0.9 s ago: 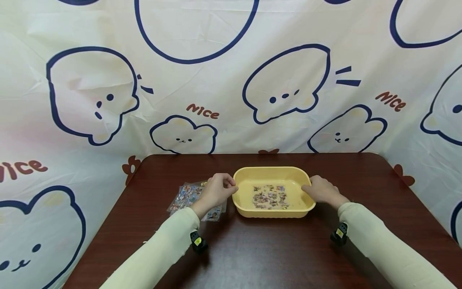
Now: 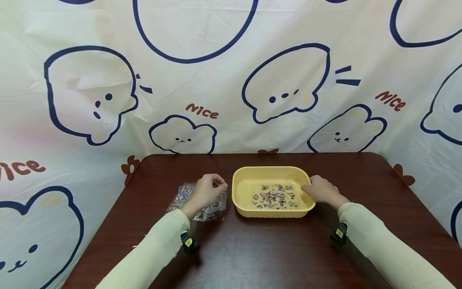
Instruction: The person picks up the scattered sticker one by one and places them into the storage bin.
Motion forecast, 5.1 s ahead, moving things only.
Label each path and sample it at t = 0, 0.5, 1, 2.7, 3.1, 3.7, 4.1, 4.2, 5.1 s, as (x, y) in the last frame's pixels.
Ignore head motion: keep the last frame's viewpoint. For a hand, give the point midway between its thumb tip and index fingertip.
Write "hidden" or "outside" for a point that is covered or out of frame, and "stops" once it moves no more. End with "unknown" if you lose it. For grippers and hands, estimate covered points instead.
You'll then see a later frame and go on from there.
clear sticker sheet: hidden hidden hidden (194, 203) (196, 203) (201, 204) (202, 204) stops
left hand: (222, 186) (212, 185) (204, 185) (192, 188) (194, 192) (195, 195) stops

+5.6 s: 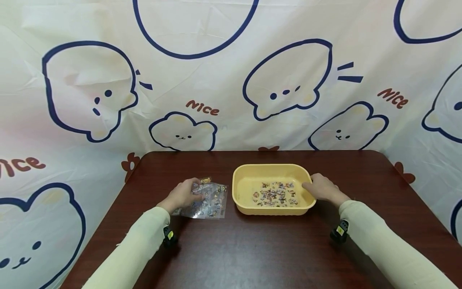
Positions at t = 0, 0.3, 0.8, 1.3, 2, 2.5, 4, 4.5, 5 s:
clear sticker sheet: (203, 201) (205, 202) (213, 205) (263, 248) (265, 248) (264, 247) (241, 246) (237, 244) (241, 238)
left hand: (198, 191) (197, 193) (197, 188) (208, 196) (238, 226) (246, 232) (230, 234) (225, 231) (224, 228)

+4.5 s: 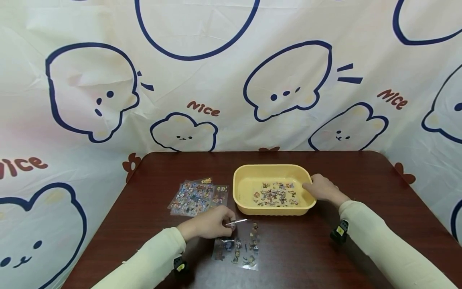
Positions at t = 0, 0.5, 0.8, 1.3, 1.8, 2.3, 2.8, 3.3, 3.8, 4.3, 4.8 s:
clear sticker sheet: (238, 244) (241, 238) (244, 228) (251, 203) (247, 186) (245, 177) (246, 176) (252, 178) (260, 180) (261, 185) (263, 186)
left hand: (226, 231) (224, 228) (228, 220) (230, 204) (228, 191) (228, 180) (233, 176) (242, 177) (250, 182) (249, 186) (246, 182)

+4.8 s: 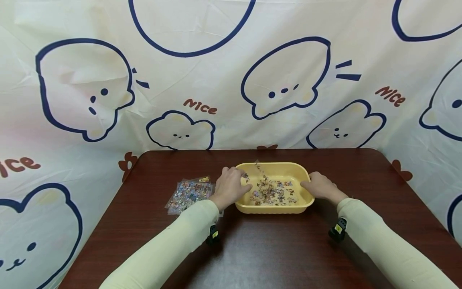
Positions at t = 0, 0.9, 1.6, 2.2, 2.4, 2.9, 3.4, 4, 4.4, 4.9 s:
clear sticker sheet: (261, 185) (267, 193) stops
left hand: (245, 180) (240, 176) (235, 176) (231, 177) (229, 178) (221, 179) (215, 184) (208, 190) (203, 194) (196, 196)

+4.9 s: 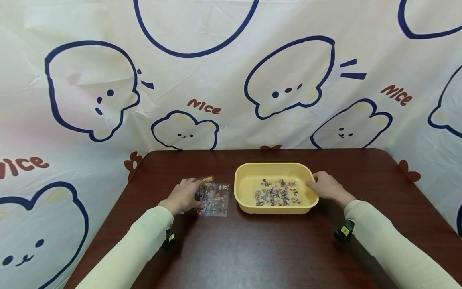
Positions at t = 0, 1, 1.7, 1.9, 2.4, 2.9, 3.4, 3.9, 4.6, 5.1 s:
left hand: (200, 195) (199, 194) (199, 194) (199, 195) (200, 192) (199, 189) (200, 186) (199, 183) (199, 190) (191, 183)

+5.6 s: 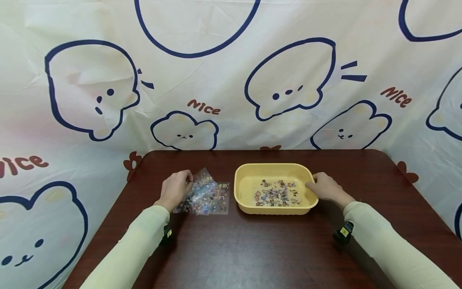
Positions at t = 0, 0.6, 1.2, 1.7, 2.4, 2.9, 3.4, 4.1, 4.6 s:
clear sticker sheet: (201, 190) (202, 190) (204, 183) (205, 174) (211, 166) (219, 163) (232, 168) (242, 172) (250, 179)
left hand: (187, 183) (186, 182) (189, 180) (189, 174) (194, 165) (201, 162) (215, 168) (228, 174) (238, 183)

